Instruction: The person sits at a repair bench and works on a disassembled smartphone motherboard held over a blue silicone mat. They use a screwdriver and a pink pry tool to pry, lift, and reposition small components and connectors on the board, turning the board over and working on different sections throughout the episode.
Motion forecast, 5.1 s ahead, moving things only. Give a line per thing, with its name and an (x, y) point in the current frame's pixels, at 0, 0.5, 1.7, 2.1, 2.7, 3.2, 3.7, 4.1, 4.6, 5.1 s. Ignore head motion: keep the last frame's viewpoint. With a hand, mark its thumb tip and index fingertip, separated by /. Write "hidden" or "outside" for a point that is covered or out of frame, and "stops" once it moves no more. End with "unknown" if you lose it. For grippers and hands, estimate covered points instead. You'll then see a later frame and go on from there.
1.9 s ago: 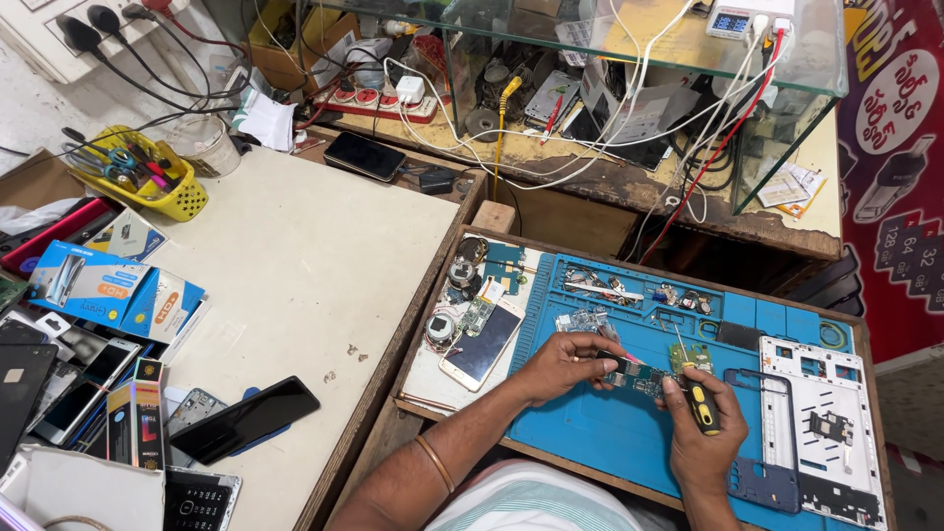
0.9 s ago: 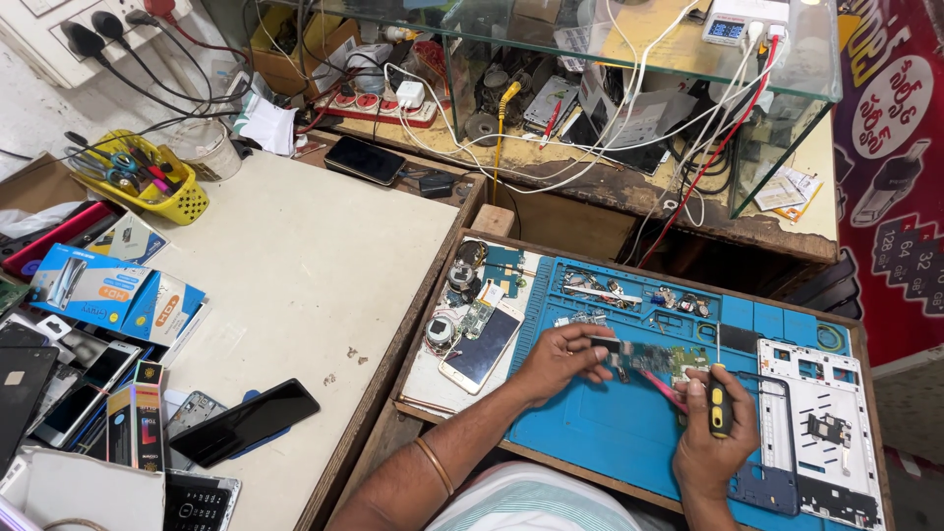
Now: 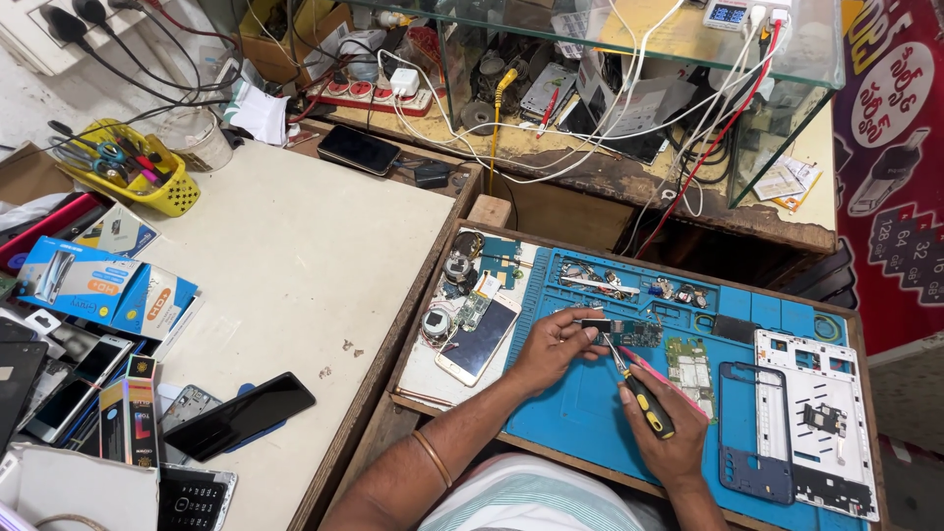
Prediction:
dark green smartphone motherboard: (621, 332) (623, 338) (625, 337) (623, 334) (616, 324) (631, 366) (630, 363) (630, 362) (631, 364) (611, 320)
black and yellow screwdriver: (637, 389) (638, 389) (634, 389) (632, 389) (649, 390) (681, 382) (687, 381) (683, 381) (681, 380) (653, 390)
left hand: (592, 331)/(602, 315) (592, 334)/(604, 318) (593, 334)/(606, 319) (591, 331)/(604, 315) (582, 320)/(595, 307) (600, 346)/(615, 337) (606, 374)/(619, 339) (604, 358)/(614, 339) (605, 359)/(618, 341) (581, 321)/(591, 304)
right hand: (624, 395)/(635, 367) (625, 393)/(636, 366) (621, 394)/(630, 366) (619, 395)/(626, 369) (634, 390)/(646, 364) (653, 381)/(678, 357) (658, 381)/(680, 358) (655, 381)/(675, 357) (655, 380)/(674, 356) (636, 391)/(652, 361)

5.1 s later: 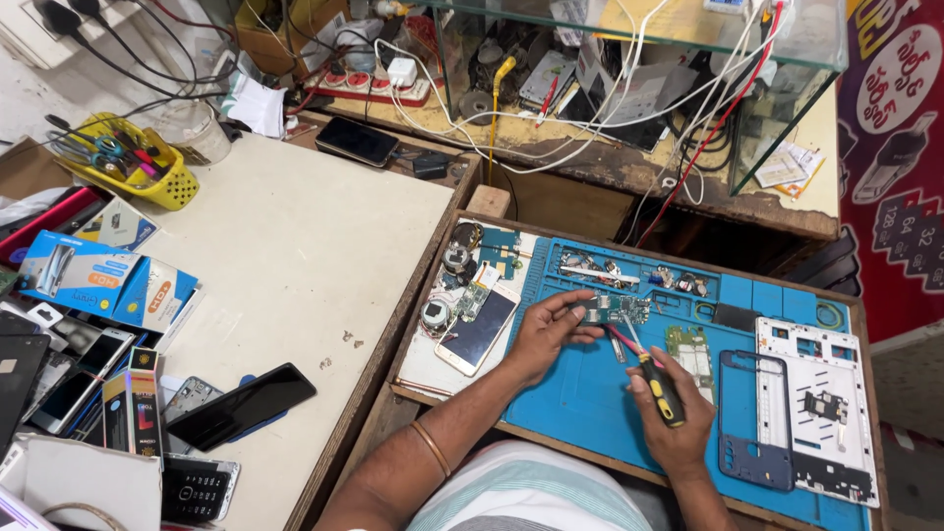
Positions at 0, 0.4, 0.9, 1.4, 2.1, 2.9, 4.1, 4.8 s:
dark green smartphone motherboard: (612, 310) (612, 312) (621, 328) (623, 333) (608, 310) (619, 356) stops
black and yellow screwdriver: (653, 379) (640, 382) (643, 382) (640, 380) (676, 374) (684, 369) stops
left hand: (582, 312)/(592, 294) (583, 315)/(594, 298) (592, 326)/(606, 309) (593, 329)/(607, 313) (579, 312)/(589, 296) (596, 338)/(611, 330) (607, 371)/(613, 340) (607, 368)/(614, 340)
right hand: (637, 380)/(653, 350) (625, 384)/(636, 358) (626, 382)/(637, 357) (627, 382)/(637, 357) (658, 370)/(667, 349) stops

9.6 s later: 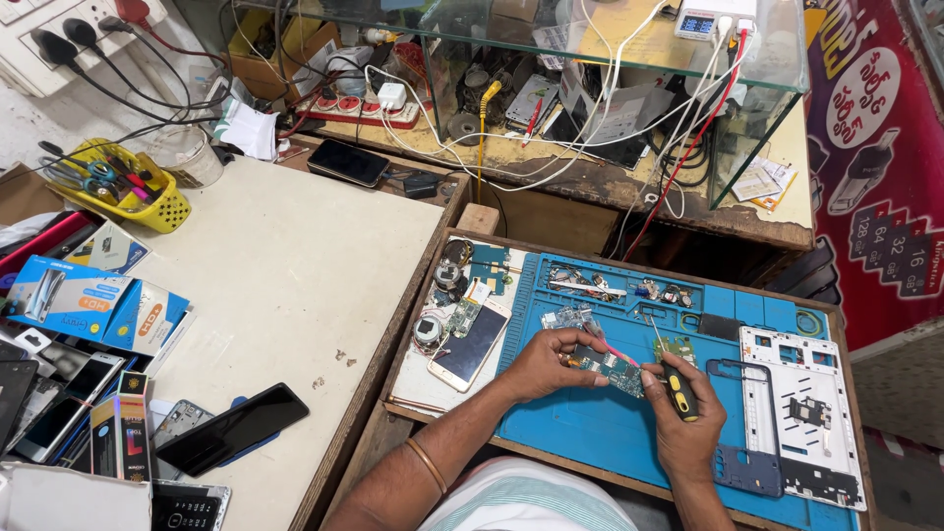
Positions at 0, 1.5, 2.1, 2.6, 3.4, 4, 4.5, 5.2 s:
dark green smartphone motherboard: (612, 369) (611, 369) (611, 369) (610, 369) (607, 364) (601, 340) (600, 343) (588, 332)
black and yellow screwdriver: (674, 379) (673, 379) (673, 379) (673, 377) (669, 376) (670, 387) (642, 399) (667, 399)
left hand: (600, 383)/(603, 354) (600, 383)/(605, 353) (601, 383)/(605, 354) (601, 383)/(605, 354) (598, 373)/(604, 347) (583, 347)/(589, 320) (583, 351)/(591, 328) (571, 332)/(575, 313)
right hand: (647, 379)/(661, 355) (647, 379)/(662, 356) (648, 379)/(661, 356) (647, 378)/(661, 355) (645, 380)/(660, 354) (653, 391)/(674, 365) (628, 398)/(637, 375) (654, 392)/(658, 373)

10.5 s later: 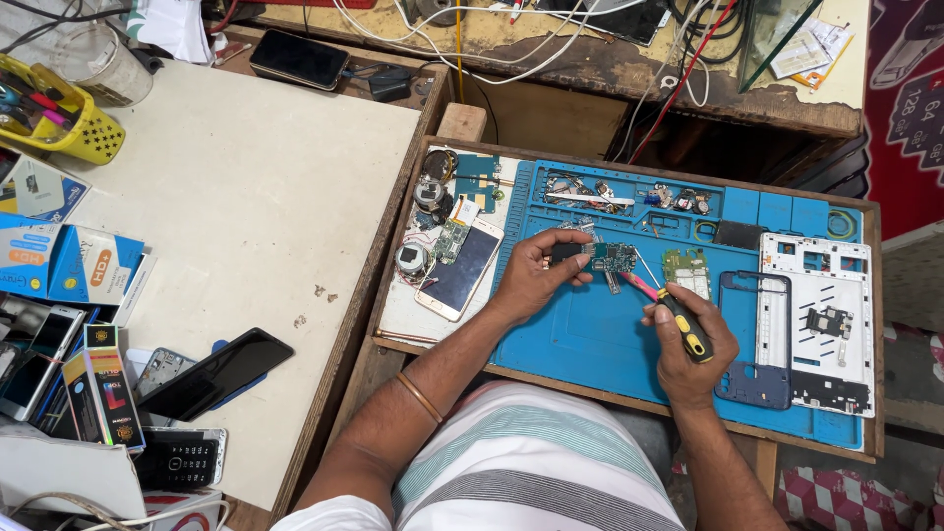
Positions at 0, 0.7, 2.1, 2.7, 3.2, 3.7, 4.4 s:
black and yellow screwdriver: (674, 311) (675, 311) (675, 311) (661, 312) (661, 314) (653, 311) (676, 309)
right hand: (663, 310)/(669, 289) (662, 309)/(667, 289) (661, 310)/(667, 289) (650, 310)/(655, 290) (650, 311)/(653, 291) (642, 311)/(649, 290) (658, 309)/(668, 287)

